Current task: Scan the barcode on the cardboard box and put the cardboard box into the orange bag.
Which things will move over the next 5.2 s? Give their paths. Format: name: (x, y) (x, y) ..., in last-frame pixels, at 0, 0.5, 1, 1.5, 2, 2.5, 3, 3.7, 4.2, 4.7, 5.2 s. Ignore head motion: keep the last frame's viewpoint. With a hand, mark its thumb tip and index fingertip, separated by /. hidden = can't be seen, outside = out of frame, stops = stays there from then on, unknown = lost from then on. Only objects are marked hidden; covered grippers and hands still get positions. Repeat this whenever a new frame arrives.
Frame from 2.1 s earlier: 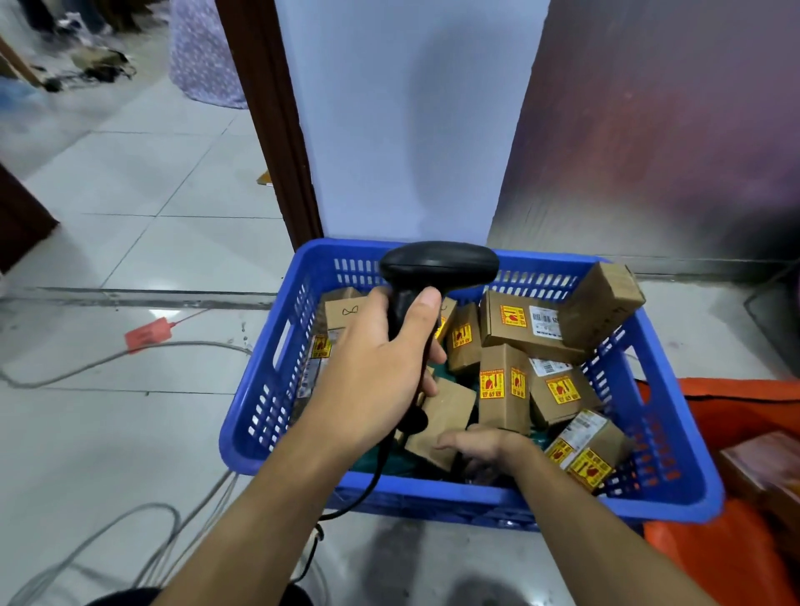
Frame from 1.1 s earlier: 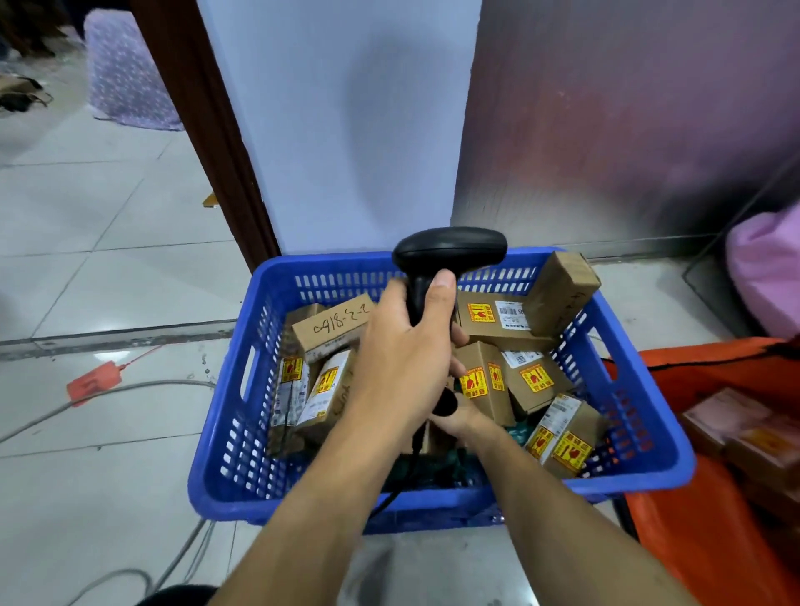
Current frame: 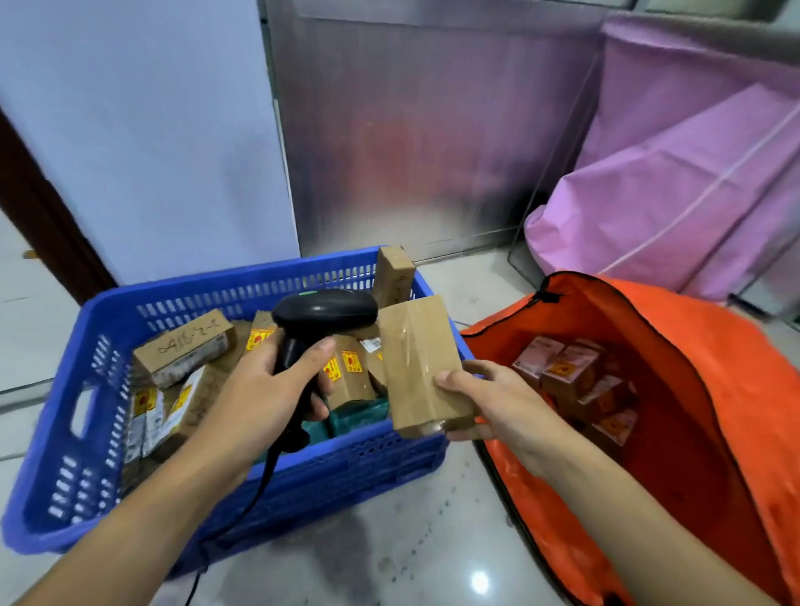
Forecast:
black barcode scanner: (320, 322) (307, 335) (312, 346) (310, 338) (325, 354) (334, 366) (359, 384) (324, 348) (330, 358) stops
cardboard box marked 4-3-3004: (422, 365) (394, 368) (380, 372) (447, 340) (426, 352) (419, 422) (421, 440) (411, 387) (456, 364) (449, 364) (448, 367)
left hand: (331, 336)/(330, 351) (364, 352)/(340, 364) (367, 372)/(372, 362) (345, 353)/(346, 377) (367, 387)/(353, 400) (366, 390)/(368, 394) (382, 443)/(381, 431) (360, 383)/(353, 381) (363, 385)/(360, 410) (360, 387)/(339, 409) (359, 387)/(333, 413)
right hand: (433, 377)/(449, 366) (388, 413)/(420, 361) (400, 377)/(369, 382) (440, 369)/(451, 366) (459, 361)/(473, 345) (448, 356)/(433, 355) (440, 366)/(436, 372) (400, 409)/(396, 392) (437, 377)/(450, 358) stops

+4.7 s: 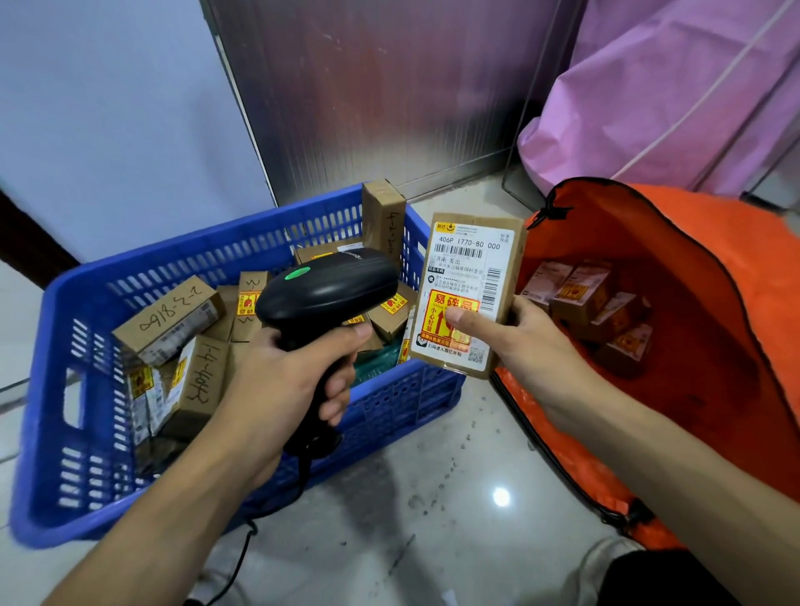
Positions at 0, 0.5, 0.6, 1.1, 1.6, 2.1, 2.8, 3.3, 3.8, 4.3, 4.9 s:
black barcode scanner: (325, 300) (324, 299) (324, 299) (326, 299) (332, 299) (353, 294) (550, 286) (543, 305) (530, 277) (260, 240) (143, 242)
cardboard box marked 4-3-3004: (466, 295) (465, 298) (465, 299) (464, 300) (463, 298) (476, 262) (626, 346) (633, 345) hidden hidden hidden
left hand: (370, 330)/(350, 357) (369, 330)/(344, 363) (367, 331)/(344, 364) (368, 331)/(352, 360) (372, 329)/(356, 361) (388, 321)/(372, 354) (561, 302)/(557, 304) (553, 322)/(550, 324) (543, 297)/(539, 299) (280, 263)/(284, 278) (163, 265)/(176, 269)
right hand: (452, 313)/(460, 291) (450, 312)/(461, 290) (451, 313)/(462, 291) (449, 313)/(462, 290) (448, 314)/(461, 289) (474, 277)/(474, 271) (646, 358)/(630, 357) (649, 340)/(630, 351) (579, 330)/(572, 339) (441, 272)/(445, 288) (345, 342)/(349, 324)

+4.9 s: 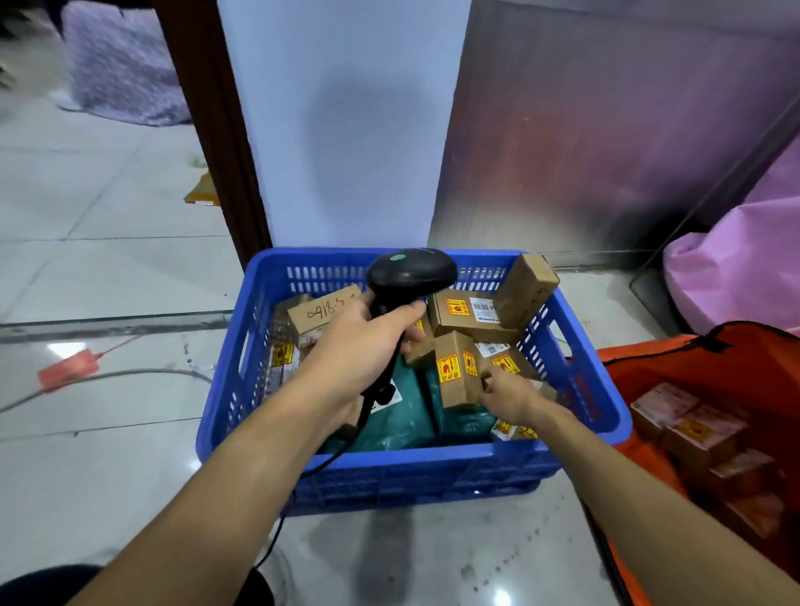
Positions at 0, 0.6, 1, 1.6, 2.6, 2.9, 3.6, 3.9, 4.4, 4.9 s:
black barcode scanner: (409, 279) (414, 262) (431, 268) (533, 375) (530, 376) (506, 339) (546, 378) (543, 366) (542, 361) (553, 369)
cardboard box labeled 332C A122: (458, 370) (462, 367) (512, 344) (609, 430) (613, 397) (572, 397) (604, 396) (688, 386) (673, 387) (667, 386)
left hand: (419, 303)/(419, 306) (429, 277)/(427, 284) (445, 292)/(443, 295) (530, 419)/(528, 421) (571, 410)/(553, 384) (545, 367)/(534, 351) (578, 422)/(579, 395) (572, 409)/(563, 416) (575, 400)/(559, 399) (580, 405)/(573, 409)
right hand: (472, 396)/(476, 379) (440, 379)/(480, 361) (515, 359)/(533, 354) (691, 416)/(702, 389) (731, 424)/(688, 398) (657, 488)/(619, 458) (618, 463)/(631, 429) (667, 438)/(704, 415) (653, 438)/(687, 412) (648, 442)/(677, 413)

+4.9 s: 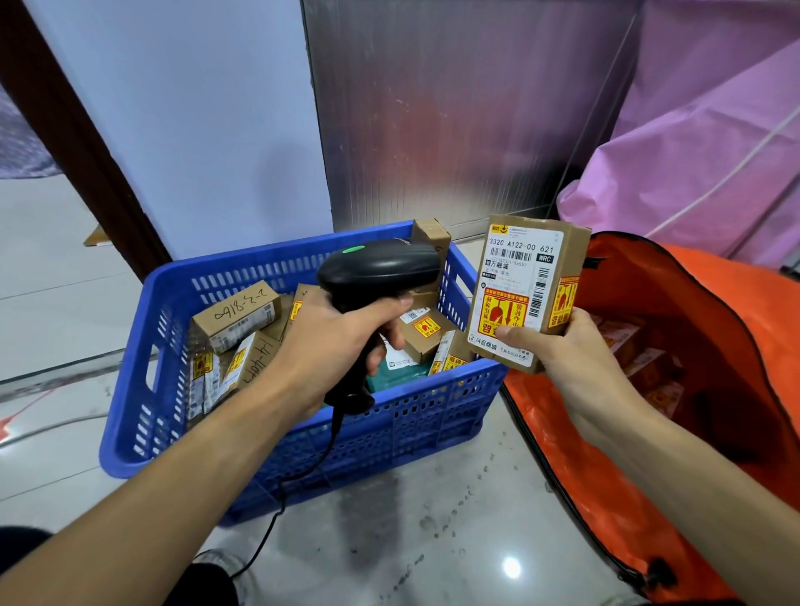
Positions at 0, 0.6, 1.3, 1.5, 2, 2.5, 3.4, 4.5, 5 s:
black barcode scanner: (376, 275) (371, 268) (578, 293) (590, 345) (573, 331) (562, 277) (294, 247) (303, 226) (331, 239)
cardboard box labeled 332C A122: (528, 292) (508, 292) (662, 353) (641, 384) (611, 309) hidden hidden hidden hidden
cardboard box labeled 220A A042: (451, 355) (451, 355) (451, 355) (451, 355) (451, 355) (451, 355) (449, 357) (432, 331) (484, 309)
left hand: (406, 300)/(401, 305) (395, 299)/(389, 311) (582, 311)/(576, 319) (592, 360)/(584, 371) (576, 342)/(568, 357) (565, 296)/(559, 317) (300, 262)/(306, 278) (317, 242)/(320, 249) (358, 287)/(355, 285)
right hand: (493, 329)/(521, 304) (482, 335)/(513, 305) (702, 355)/(677, 365) (660, 385)/(641, 393) (618, 324)/(611, 328) (569, 309)/(559, 320) (435, 324)/(451, 336) (424, 312)/(440, 292) (507, 251)/(499, 247)

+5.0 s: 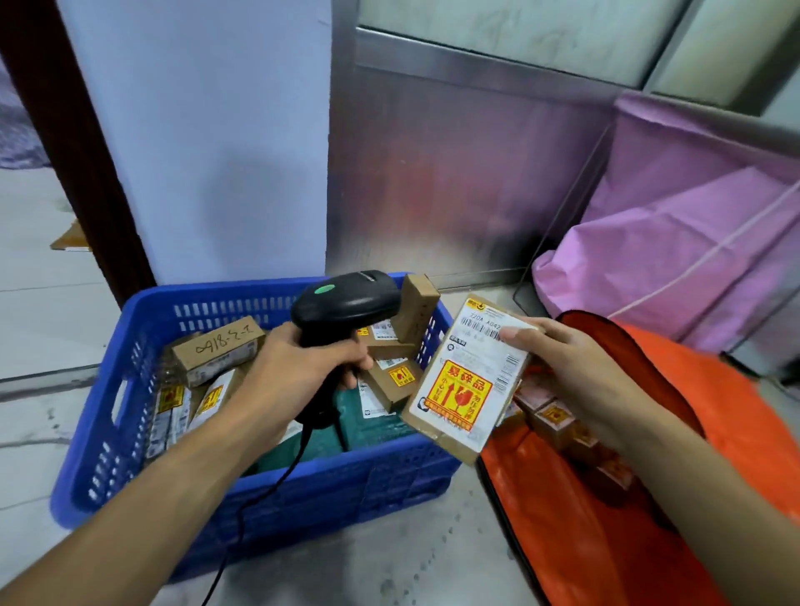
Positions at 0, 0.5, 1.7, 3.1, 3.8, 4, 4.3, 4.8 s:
black barcode scanner: (344, 307) (380, 388) (396, 391) (398, 387) (403, 391) (404, 390) (411, 400) (535, 393)
cardboard box labeled 220A A042: (470, 377) (474, 427) (490, 442) (517, 415) (519, 419) (522, 421) (532, 429) (673, 456)
left hand: (363, 355)/(361, 352) (432, 423)/(408, 408) (449, 431)/(432, 422) (426, 416)/(414, 447) (429, 422)/(416, 453) (430, 422)/(419, 452) (434, 436)/(424, 461) (555, 425)/(552, 435)
right hand: (502, 336)/(494, 329) (516, 377)/(501, 361) (480, 460)/(456, 429) (490, 409)/(497, 395) (486, 409)/(492, 395) (486, 409)/(492, 395) (481, 411)/(486, 395) (566, 424)/(583, 415)

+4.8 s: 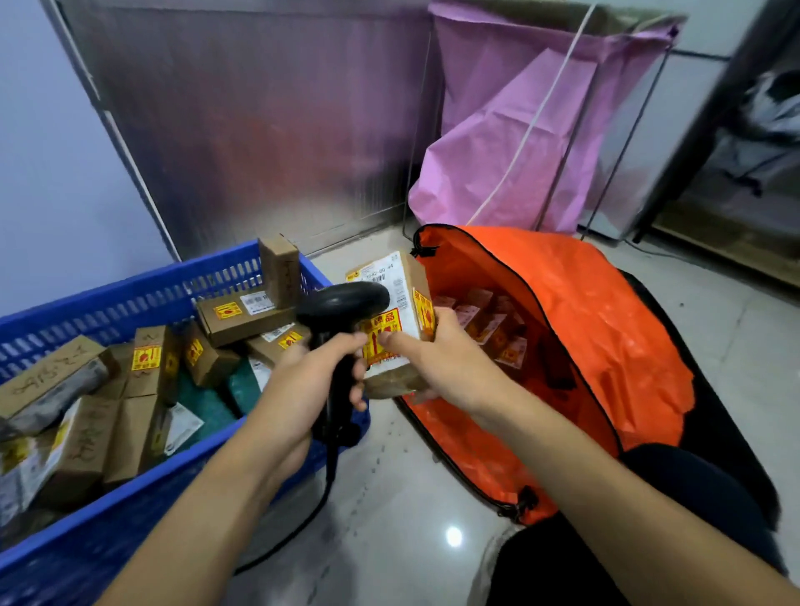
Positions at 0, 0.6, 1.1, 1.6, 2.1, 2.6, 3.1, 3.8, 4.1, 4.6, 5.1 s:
black barcode scanner: (340, 310) (416, 338) (423, 309) (405, 346) (398, 359) (394, 359) (396, 346) (396, 355) (396, 355) (407, 355) (408, 337)
cardboard box labeled 220A A042: (391, 322) (456, 320) (450, 297) (432, 305) (432, 305) (432, 305) (432, 305) (428, 342) (428, 343) (473, 307) (490, 298)
small cardboard box with fragile sticker: hidden (396, 326) (396, 326) (396, 326) (396, 326) (393, 336) (466, 325) (483, 308) (483, 308) hidden hidden
left hand: (366, 333)/(367, 344) (435, 351)/(433, 362) (439, 313)/(436, 320) (419, 352)/(418, 367) (411, 366)/(411, 383) (410, 363)/(408, 373) (411, 352)/(412, 364) (412, 362)/(410, 374) (412, 363)/(411, 374) (421, 363)/(419, 376) (423, 352)/(416, 377)
right hand: (380, 330)/(408, 316) (460, 353)/(455, 364) (457, 312)/(452, 321) (405, 342)/(411, 348) (405, 352)/(418, 346) (393, 358)/(400, 370) (477, 333)/(461, 345) (415, 345)/(446, 368) (416, 346)/(420, 352) (472, 310)/(471, 322) (417, 309)/(418, 317)

